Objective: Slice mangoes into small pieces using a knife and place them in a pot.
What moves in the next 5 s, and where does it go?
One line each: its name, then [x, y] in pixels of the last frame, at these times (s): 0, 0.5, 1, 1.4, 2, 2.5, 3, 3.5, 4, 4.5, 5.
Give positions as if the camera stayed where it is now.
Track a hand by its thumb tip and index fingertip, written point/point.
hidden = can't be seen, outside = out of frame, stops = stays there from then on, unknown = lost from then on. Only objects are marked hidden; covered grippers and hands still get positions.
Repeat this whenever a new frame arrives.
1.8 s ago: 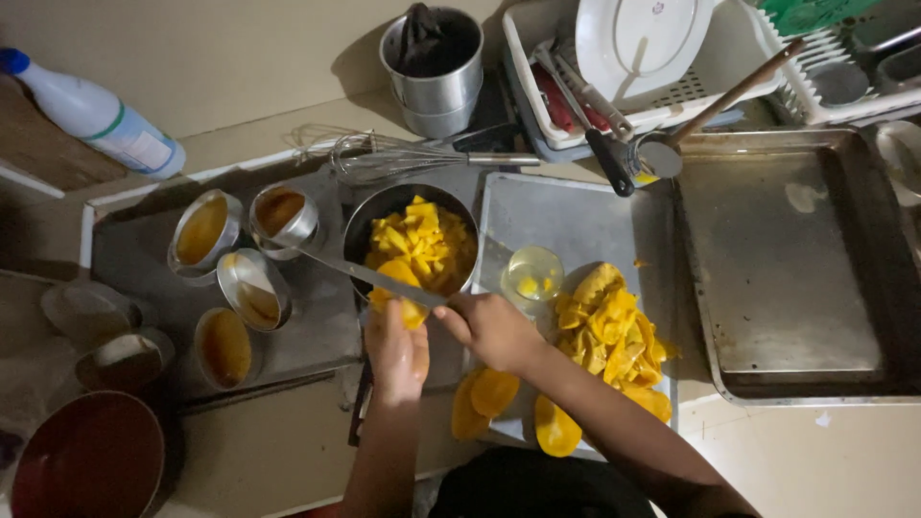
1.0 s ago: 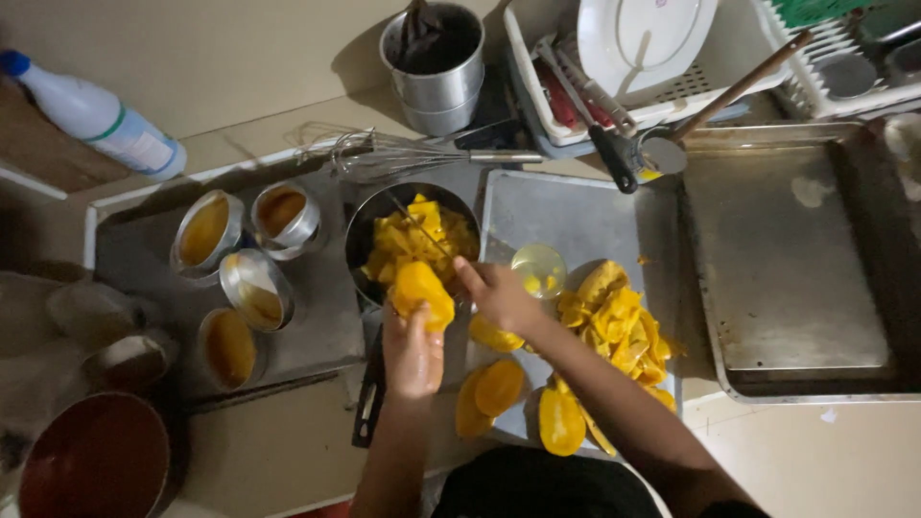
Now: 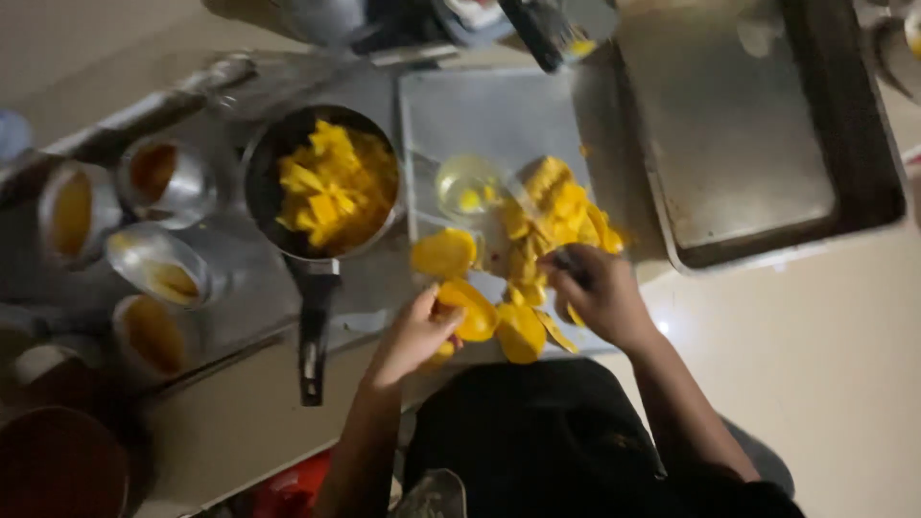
large kitchen knife with black handle: [538, 223] [620, 240] [623, 232] [609, 242] [634, 226] [588, 238] [534, 269] [586, 238] [654, 198] [633, 217] [640, 211]
peeled mango piece: [468, 309] [489, 259] stops
oval mango cheek: [440, 350] [440, 350] [455, 286] [469, 276] [580, 283] [548, 319] [539, 321] [571, 298] [633, 276] [632, 291] [655, 267]
left hand: [464, 309]/[459, 293] [463, 256]/[458, 229] [459, 313]/[430, 262] [475, 297]/[437, 252] [556, 269]/[555, 258] [509, 311]/[512, 283] [509, 318]/[505, 304] [535, 281]/[532, 277] [582, 263]/[579, 241] [585, 283]/[577, 272] [588, 241]/[582, 234]
right hand: [552, 273]/[557, 263] [605, 308]/[598, 303] [607, 303]/[600, 299] [591, 310]/[583, 308] [582, 251]/[575, 260] [575, 295]/[571, 288] [543, 311]/[546, 299] [571, 279]/[562, 278] [619, 256]/[610, 248] [613, 261]/[596, 253] [593, 258]/[586, 252]

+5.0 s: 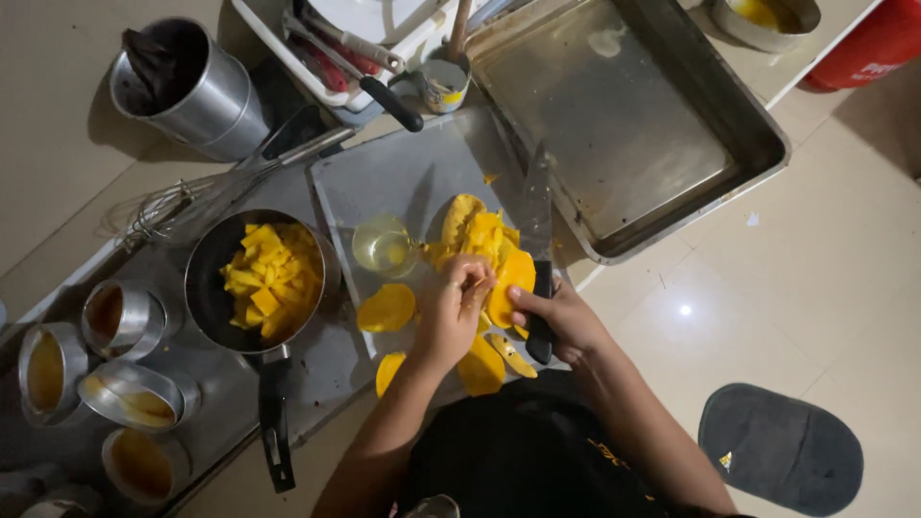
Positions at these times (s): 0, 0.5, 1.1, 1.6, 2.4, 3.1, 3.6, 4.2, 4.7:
large kitchen knife with black handle: [538, 245] [570, 228] [535, 198] [480, 209] [510, 183] [504, 190] [504, 225] [502, 219] [481, 233]
oval mango cheek: [511, 288] [534, 247] [493, 257] [484, 284] [467, 261] [461, 280] [430, 271] [442, 264] [437, 266]
left hand: [492, 281]/[485, 276] [493, 326]/[493, 322] [490, 283]/[478, 250] [486, 286]/[477, 268] [468, 274]/[467, 260] [451, 271]/[460, 259] [409, 261]/[443, 246] [435, 272]/[449, 249] [461, 279]/[451, 261]
right hand: [509, 294]/[507, 290] [542, 249]/[535, 255] [512, 254]/[512, 251] [477, 265]/[478, 252] [475, 241]/[483, 237] [480, 252]/[483, 247] [476, 304]/[483, 293] [480, 292]/[485, 291] [473, 265]/[471, 241]

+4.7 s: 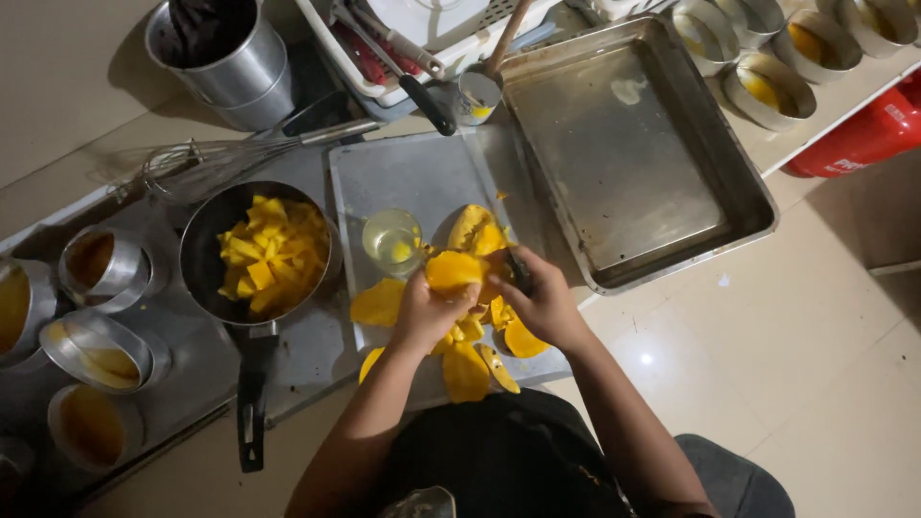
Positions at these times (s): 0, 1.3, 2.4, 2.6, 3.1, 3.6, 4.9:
large kitchen knife with black handle: [508, 248] [528, 228] [401, 262] [371, 269] [271, 254] [271, 294] [280, 313]
oval mango cheek: [455, 273] [414, 272] [388, 278] [378, 280] [309, 290] [266, 286] [287, 298]
left hand: [477, 290]/[469, 271] [417, 263]/[395, 249] [355, 249]/[362, 238] [333, 247]/[352, 251] [319, 295]/[301, 278] [282, 294]/[247, 277] [264, 307]/[277, 283]
right hand: [496, 277]/[497, 254] [490, 288]/[504, 268] [461, 287]/[467, 300] [421, 289]/[436, 284] [320, 262]/[346, 260] [324, 288]/[349, 277] [332, 291]/[353, 286]

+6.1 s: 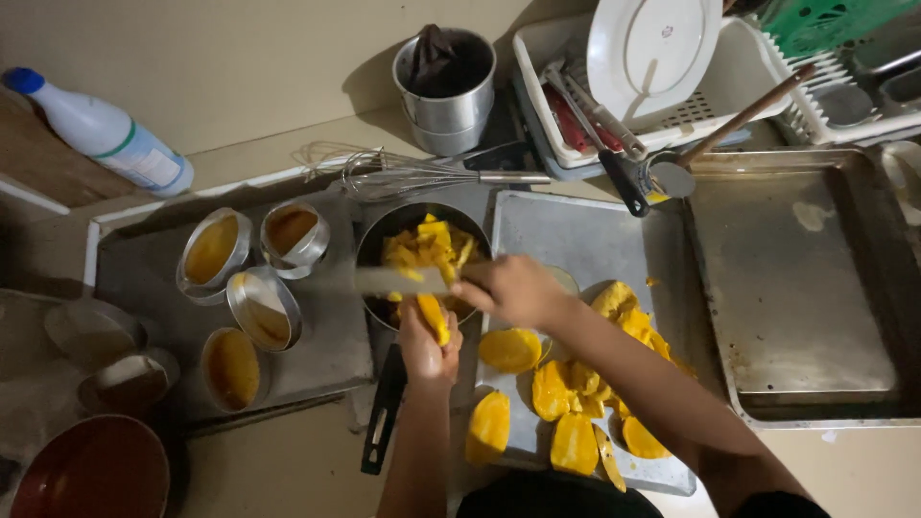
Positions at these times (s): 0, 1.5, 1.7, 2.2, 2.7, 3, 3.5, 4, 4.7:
large kitchen knife with black handle: [424, 279] [463, 267] [457, 273] [466, 248] [477, 240] [481, 243] [487, 237] [470, 278] [432, 306]
thin mango slice: [509, 350] [509, 350] [509, 350] [520, 351] [525, 359] [524, 358] [498, 317] [385, 299] [435, 291]
left hand: [405, 291]/[434, 300] [493, 347]/[498, 327] [498, 324]/[493, 316] [504, 314]/[503, 319] [503, 311]/[502, 311] [503, 313]/[500, 310] [515, 320]/[496, 313] [358, 277]/[380, 255] [409, 265]/[429, 250]
right hand: [455, 290]/[468, 286] [464, 272]/[480, 284] [460, 272]/[496, 303] [474, 258]/[499, 284] [496, 257]/[522, 281] [502, 259]/[492, 279] [513, 257]/[497, 278] [494, 292]/[491, 286] [469, 335]/[452, 291]

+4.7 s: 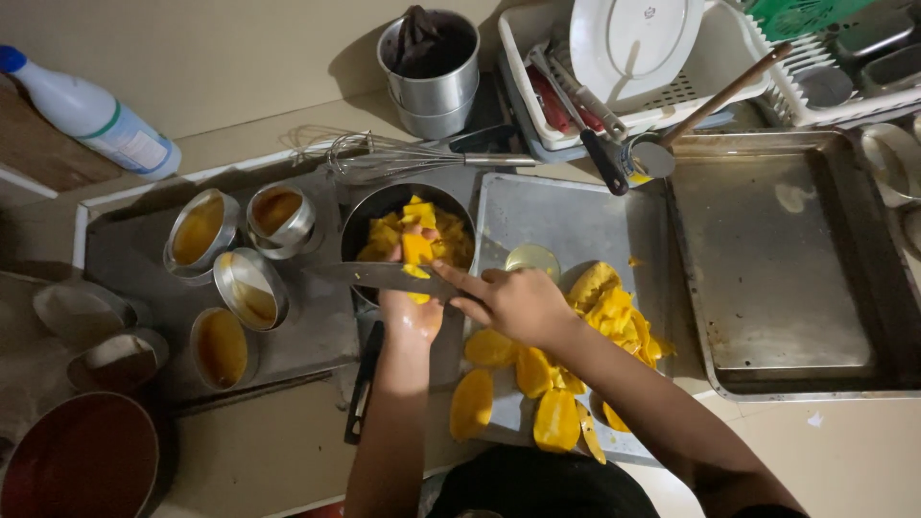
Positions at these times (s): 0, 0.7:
large kitchen knife with black handle: [417, 281] [426, 234]
thin mango slice: [417, 263] [434, 276]
left hand: [396, 245]/[415, 230] [418, 271]/[434, 245]
right hand: [453, 308]/[436, 265] [462, 270]/[453, 232]

